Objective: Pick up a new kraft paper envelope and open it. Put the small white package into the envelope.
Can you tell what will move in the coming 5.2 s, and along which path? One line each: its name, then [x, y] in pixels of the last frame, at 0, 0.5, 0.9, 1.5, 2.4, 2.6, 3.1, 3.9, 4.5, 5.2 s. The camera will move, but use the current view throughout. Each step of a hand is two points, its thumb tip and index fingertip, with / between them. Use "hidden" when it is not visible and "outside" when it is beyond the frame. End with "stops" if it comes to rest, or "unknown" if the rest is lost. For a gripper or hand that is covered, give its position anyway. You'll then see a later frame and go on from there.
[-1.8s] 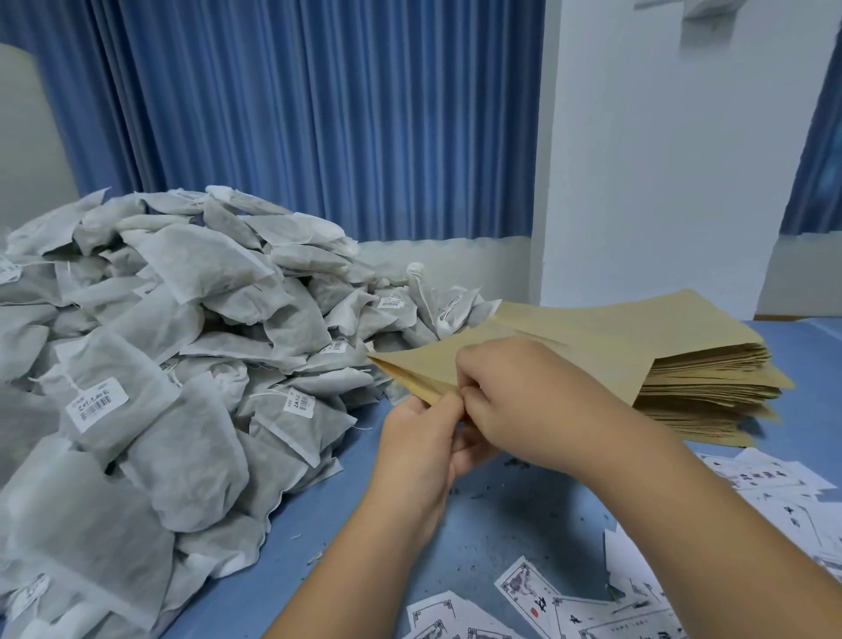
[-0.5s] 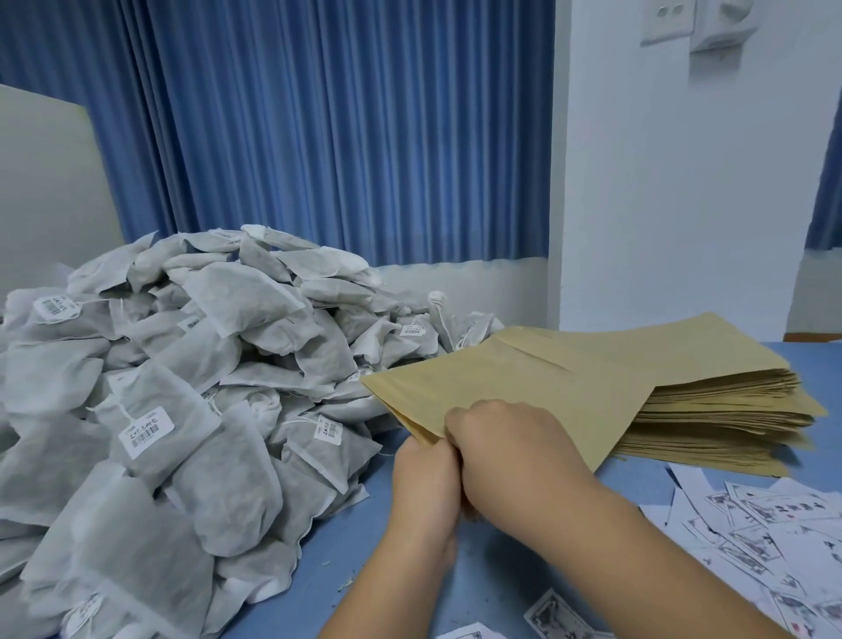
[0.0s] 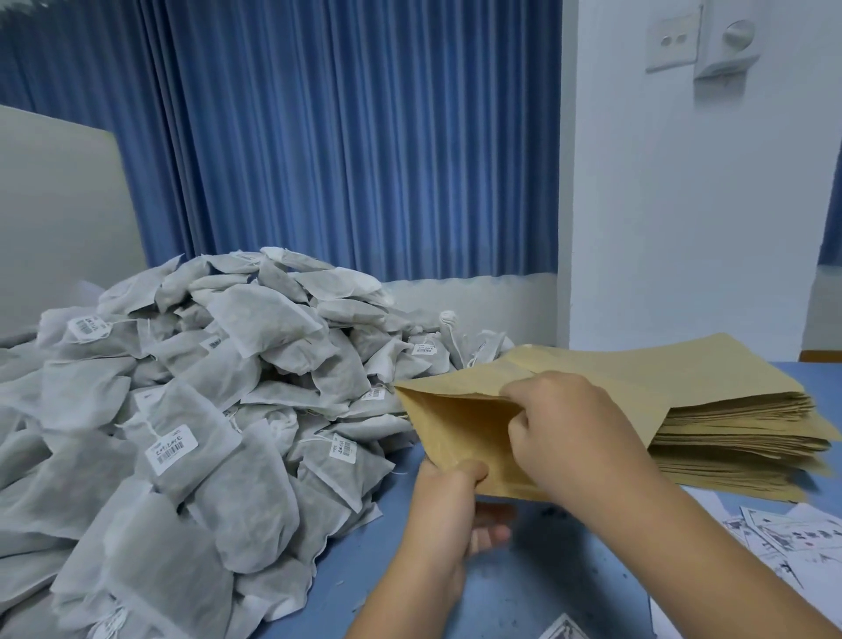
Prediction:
kraft paper envelope: [526, 408] [540, 388] [546, 388] [544, 396] [584, 390] [575, 393] [572, 396] [562, 389] [530, 371] [523, 381]
white herb sachets: [259, 318] [259, 318] [295, 327] [286, 314] [486, 414] [499, 428] [524, 422] [522, 446] [507, 405] [503, 417]
white herb sachets: [339, 291] [339, 291] [339, 291] [339, 291] [339, 291] [339, 291] [339, 291] [339, 291] [339, 291] [359, 277]
left hand: [483, 469]/[481, 453] [333, 328]/[322, 306] [288, 312]/[281, 298] [306, 355]/[312, 313] [456, 455]/[493, 422] [475, 456]/[504, 431] [515, 404]/[493, 383] [513, 414]/[510, 407] [364, 310]/[381, 275] [347, 315]/[332, 281]
right hand: [527, 410]/[524, 423] [542, 401]/[546, 417] [547, 404]/[549, 418] [539, 414]/[510, 408] [538, 395]/[507, 380] [541, 397]/[521, 398] [538, 394]/[513, 390] [535, 386]/[501, 378] [542, 364]/[510, 353] [532, 383]/[504, 373]

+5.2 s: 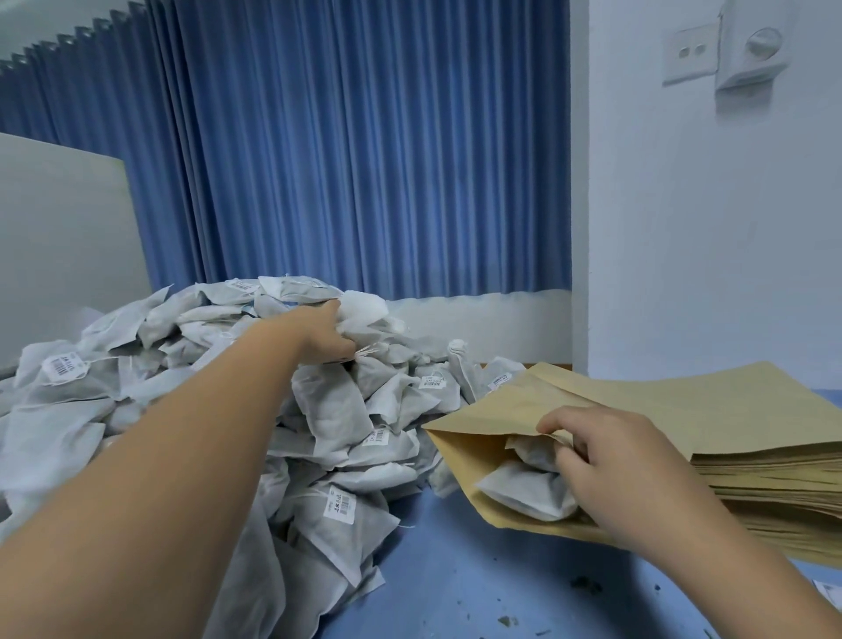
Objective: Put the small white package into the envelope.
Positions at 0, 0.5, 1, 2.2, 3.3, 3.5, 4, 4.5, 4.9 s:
kraft paper envelope: [550, 435] [555, 434] [552, 433] [580, 439] [611, 407] [588, 440] [577, 446] [576, 450] [602, 453]
white herb sachets: [360, 314] [363, 317] [372, 319] [564, 566] [617, 520] [623, 540] [600, 553] [601, 561] [658, 592]
white herb sachet with tag: [329, 406] [329, 406] [329, 406] [329, 406] [329, 406] [329, 406] [337, 402] [419, 413] [563, 487]
left hand: [349, 351]/[335, 313] [351, 340]/[326, 349] [355, 336]/[327, 347] [507, 559]/[507, 507] [562, 468]/[557, 459] [572, 488]/[564, 434] [342, 417]/[283, 360] [397, 441]/[404, 420] [518, 522]/[544, 504]
right hand: [561, 437]/[527, 424] [555, 440]/[519, 425] [554, 443]/[520, 427] [548, 445]/[528, 446] [573, 413]/[546, 404] [585, 425]/[560, 428] [577, 432]/[559, 440] [571, 434]/[552, 442] [577, 425]/[550, 428]

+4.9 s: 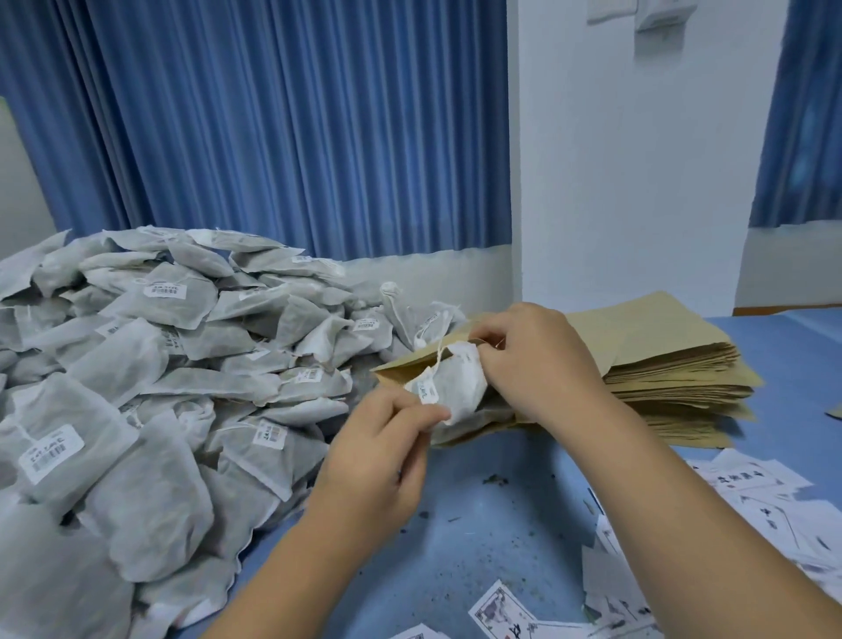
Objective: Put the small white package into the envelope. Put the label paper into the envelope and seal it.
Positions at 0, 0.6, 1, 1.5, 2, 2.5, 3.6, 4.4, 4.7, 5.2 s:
kraft paper envelope: [500, 362] [523, 348] [513, 354] [491, 361] [503, 365] [496, 357] [579, 359] [565, 391] [574, 400] [570, 397]
white herb sachets: [476, 422] [506, 413] [526, 408] [503, 420] [521, 438] hidden hidden hidden hidden hidden
white herb sachet with tag: [450, 382] [498, 344] [511, 358] [484, 373] [505, 392] [480, 393] [584, 342] [573, 381] [575, 385] [576, 390]
left hand: [419, 420]/[439, 402] [486, 375]/[495, 383] [493, 393]/[503, 385] [474, 388]/[432, 333] [463, 371]/[484, 345] [456, 354]/[475, 328] [526, 352]/[552, 319] [513, 375]/[533, 350] [519, 371]/[549, 353] [527, 378]/[554, 356]
right hand: [479, 340]/[457, 345] [525, 306]/[504, 313] [517, 316]/[495, 313] [497, 324]/[477, 323] [537, 341]/[499, 328] [495, 373]/[499, 391] [616, 407]/[567, 393] [617, 495]/[574, 481] [588, 567]/[555, 537] [604, 529]/[602, 533]

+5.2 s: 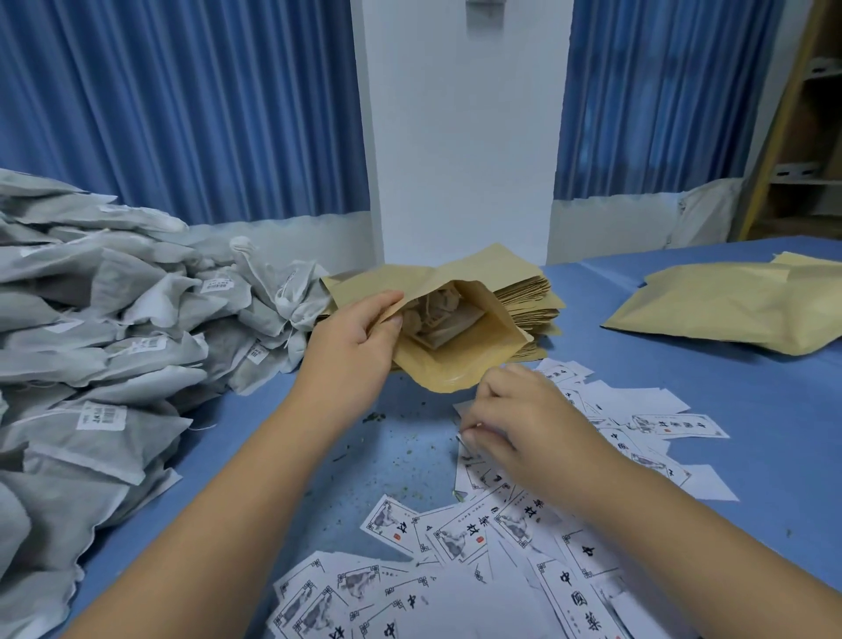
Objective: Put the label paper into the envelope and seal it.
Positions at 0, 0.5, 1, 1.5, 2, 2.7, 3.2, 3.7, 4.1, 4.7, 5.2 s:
kraft paper envelope: [432, 324] [417, 313] [417, 312] [421, 312] [433, 300] [347, 500] [358, 526] [353, 493] [349, 486] [361, 488] [360, 508]
white herb sachet with tag: [435, 315] hidden hidden hidden [425, 291] [376, 481] [403, 574] hidden hidden hidden hidden
white label paper: [466, 411] [456, 346] [446, 326] [447, 320] [448, 314] [404, 507] hidden hidden hidden hidden hidden
left hand: [394, 312]/[416, 290] [385, 349]/[406, 299] [389, 334]/[421, 290] [391, 331]/[425, 283] [352, 313]/[400, 262] [187, 567]/[303, 477] [325, 560]/[412, 479] outside/[390, 585] [280, 626]/[276, 617] [225, 621]/[246, 600] [242, 628]/[252, 617]
right hand: [464, 427]/[462, 431] [485, 346]/[464, 335] [464, 370]/[446, 371] [447, 347]/[428, 346] [486, 382]/[473, 337] [474, 488]/[467, 483] [497, 580]/[440, 550] [496, 589]/[491, 601] [482, 519]/[456, 497] [513, 513]/[514, 520] [512, 533]/[493, 539]

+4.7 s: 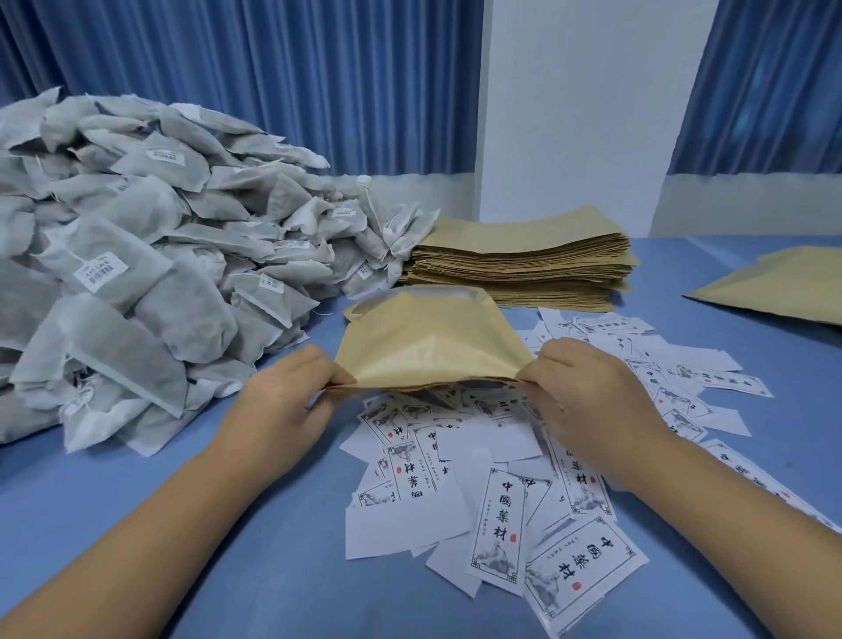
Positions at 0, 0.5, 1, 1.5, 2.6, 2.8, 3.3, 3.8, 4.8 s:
kraft paper envelope: [428, 343] [425, 353] [423, 348] [432, 339] [417, 334] [413, 331] [432, 335] [537, 295] outside
left hand: [338, 394]/[350, 388] [350, 388]/[353, 394] [359, 416]/[372, 398] [396, 419]/[406, 405] [322, 376]/[338, 371] [309, 360]/[312, 329] [347, 353]/[364, 352] [453, 316]/[468, 302] outside
right hand: [534, 390]/[532, 389] [531, 405]/[513, 398] [492, 411]/[478, 412] [491, 399]/[481, 405] [490, 394]/[498, 385] [506, 384]/[484, 370] [500, 397]/[464, 375] [683, 381]/[625, 350] outside

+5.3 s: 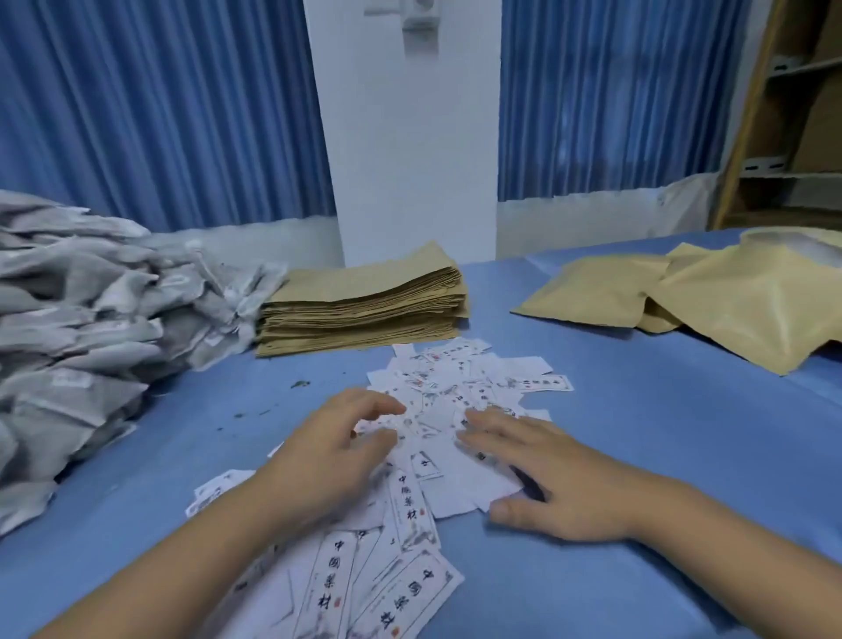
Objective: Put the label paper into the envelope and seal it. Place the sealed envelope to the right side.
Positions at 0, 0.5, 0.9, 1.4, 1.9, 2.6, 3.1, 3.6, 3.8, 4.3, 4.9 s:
pile of printed label papers: [414, 455] [368, 481] [375, 454] [362, 446] [373, 445] [370, 448] [337, 458] [361, 450] [351, 449] [357, 434] [357, 434]
kraft paper envelope: [362, 278] [362, 278] [362, 278] [362, 278] [362, 278] [362, 278] [362, 278] [362, 278] [362, 278] [362, 278] [339, 283]
left hand: [397, 427]/[411, 414] [381, 611]/[399, 487] [370, 488]/[376, 422] [335, 587]/[346, 470] [336, 511]/[346, 433] [310, 448]/[321, 394] [231, 598]/[253, 451] [300, 517]/[297, 422] [297, 418]/[310, 398] [277, 403]/[284, 408] [268, 392]/[282, 386]
right hand: [486, 511]/[456, 428] [423, 535]/[408, 443] [391, 449]/[404, 398] [374, 499]/[375, 419] [467, 358]/[487, 343] [438, 343]/[456, 333] [398, 390]/[393, 350] [381, 439]/[383, 384] [383, 420]/[384, 380] [373, 324]/[369, 270] [413, 281]/[408, 293]

